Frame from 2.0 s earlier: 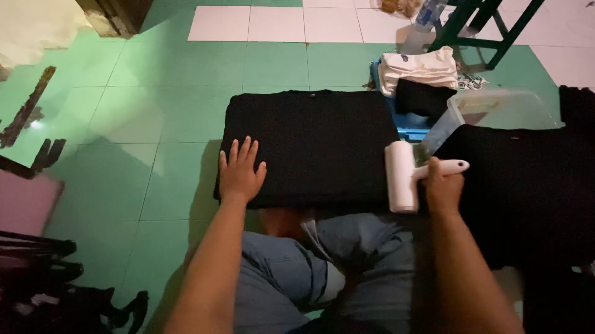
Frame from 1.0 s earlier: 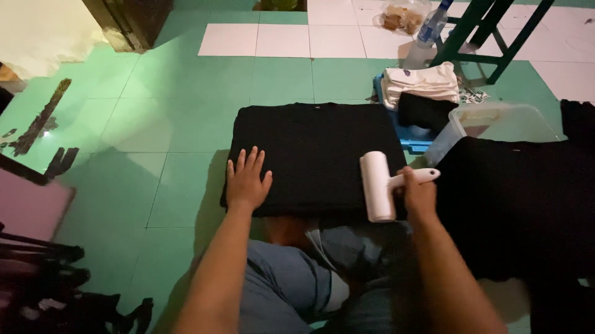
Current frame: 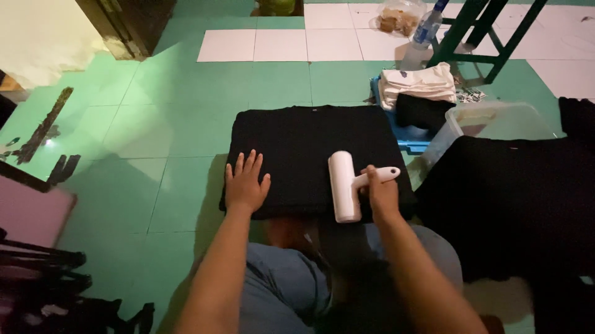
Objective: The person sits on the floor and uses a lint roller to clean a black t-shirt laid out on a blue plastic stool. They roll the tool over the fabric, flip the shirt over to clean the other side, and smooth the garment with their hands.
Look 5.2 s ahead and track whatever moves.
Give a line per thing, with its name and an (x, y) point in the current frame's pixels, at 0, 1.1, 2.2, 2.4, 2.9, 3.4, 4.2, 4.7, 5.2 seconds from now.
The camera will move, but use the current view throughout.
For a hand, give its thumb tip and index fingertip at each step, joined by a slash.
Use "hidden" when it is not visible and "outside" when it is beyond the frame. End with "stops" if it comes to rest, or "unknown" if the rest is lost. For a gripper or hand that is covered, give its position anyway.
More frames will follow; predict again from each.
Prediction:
white lint roller: (351, 185) (382, 168) (431, 165) (403, 140) (356, 116) (362, 100) (379, 112) (366, 124) (375, 119)
right hand: (369, 167)/(362, 173) (404, 153)/(399, 159) (453, 149)/(452, 154) (430, 121)/(426, 132) (366, 100)/(374, 105) (369, 78)/(377, 81) (389, 98)/(399, 99) (378, 109)/(385, 116) (384, 103)/(390, 108)

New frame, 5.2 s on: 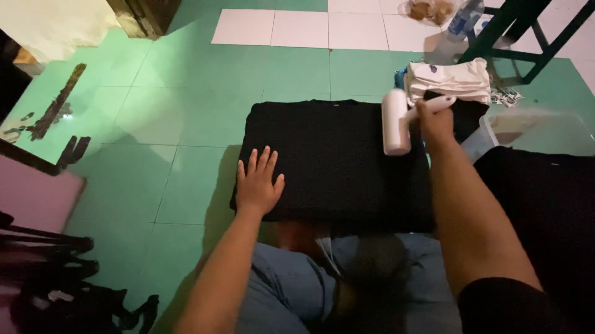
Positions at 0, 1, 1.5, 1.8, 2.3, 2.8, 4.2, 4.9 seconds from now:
white lint roller: (403, 121) (442, 113) (392, 169) (386, 151) (317, 193) (310, 190) (247, 180) (277, 145)
left hand: (281, 176)/(275, 154) (283, 173)/(275, 150) (282, 179)/(274, 157) (271, 194)/(262, 181) (322, 215)/(310, 206) (302, 215)/(294, 196) (233, 169)/(226, 178) (248, 128)/(253, 135)
right hand: (415, 104)/(420, 109) (454, 98)/(454, 108) (426, 162)/(417, 163) (410, 174)/(406, 166) (316, 245)/(323, 212) (364, 216)/(361, 204) (376, 177)/(387, 163) (376, 178)/(386, 162)

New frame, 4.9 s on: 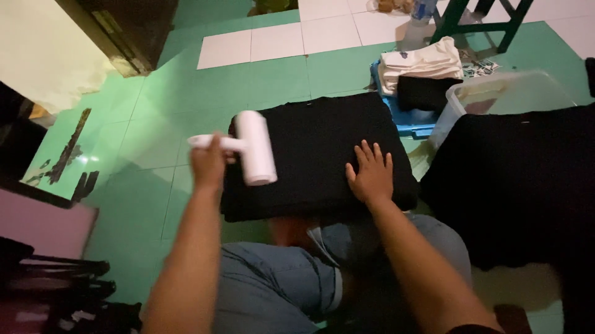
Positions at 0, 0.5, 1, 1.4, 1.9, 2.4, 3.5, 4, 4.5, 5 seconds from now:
white lint roller: (248, 148) (277, 162) (193, 168) (252, 117) (280, 134) (202, 137) (214, 157) (242, 153) (270, 166) (201, 169)
left hand: (218, 136)/(225, 142) (262, 149)/(262, 161) (188, 156)/(182, 169) (239, 111)/(237, 119) (269, 120)/(266, 133) (184, 127)/(186, 135) (191, 150)/(189, 158) (209, 145)/(220, 156) (258, 154)/(252, 163) (173, 163)/(174, 174)

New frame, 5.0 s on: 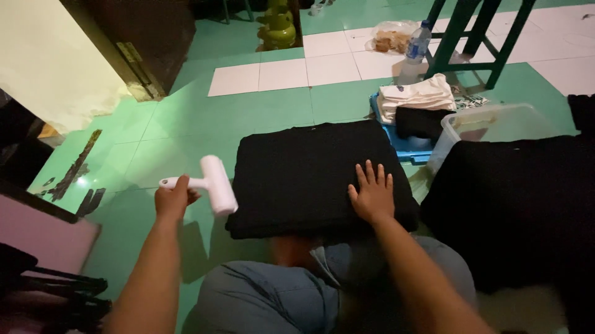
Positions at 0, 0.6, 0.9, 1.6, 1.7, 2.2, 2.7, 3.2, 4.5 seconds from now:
white lint roller: (212, 185) (298, 180) (246, 187) (300, 168) (309, 175) (221, 190) (186, 195) (308, 159) (378, 128)
left hand: (186, 177)/(186, 188) (281, 169)/(278, 178) (232, 179)/(225, 186) (279, 158)/(285, 172) (293, 164)/(295, 176) (199, 184)/(198, 191) (193, 215)/(202, 209) (332, 175)/(334, 168) (268, 192)/(255, 176)
right hand: (350, 186)/(359, 167) (350, 187)/(358, 168) (351, 186)/(359, 167) (350, 186)/(359, 168) (351, 186)/(359, 168) (350, 187)/(358, 168) (352, 189)/(360, 170) (352, 188)/(343, 178) (405, 107)/(406, 114)

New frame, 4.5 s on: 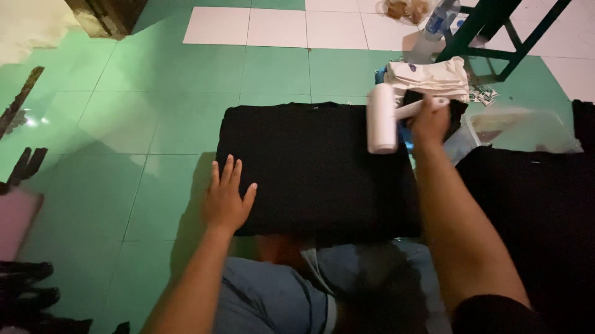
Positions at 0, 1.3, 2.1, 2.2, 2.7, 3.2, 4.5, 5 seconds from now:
white lint roller: (390, 117) (345, 173) (346, 173) (345, 173) (347, 173) (357, 174) (341, 181) (430, 171)
right hand: (427, 96)/(425, 105) (368, 160)/(369, 165) (377, 156)/(373, 163) (375, 156)/(372, 164) (376, 157)/(373, 165) (381, 159)/(380, 166) (360, 168)/(361, 172) (456, 157)/(457, 162)

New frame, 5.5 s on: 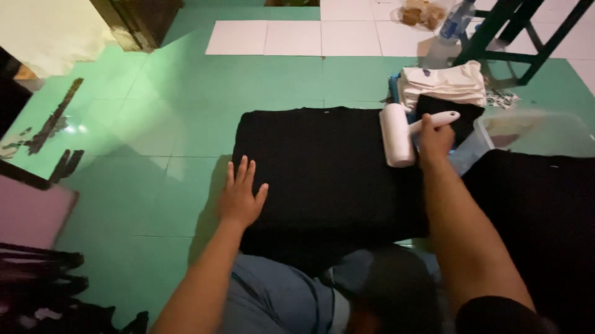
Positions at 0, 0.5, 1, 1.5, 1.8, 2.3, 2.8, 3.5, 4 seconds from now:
white lint roller: (403, 134) (417, 136) (406, 187) (380, 176) (341, 190) (443, 187) (337, 188) (435, 186) (328, 173)
right hand: (424, 115)/(428, 125) (440, 120)/(446, 121) (430, 176)/(431, 181) (408, 169)/(403, 172) (358, 178)/(358, 184) (470, 179)/(471, 186) (354, 175)/(353, 185) (457, 175)/(460, 182) (348, 162)/(348, 170)

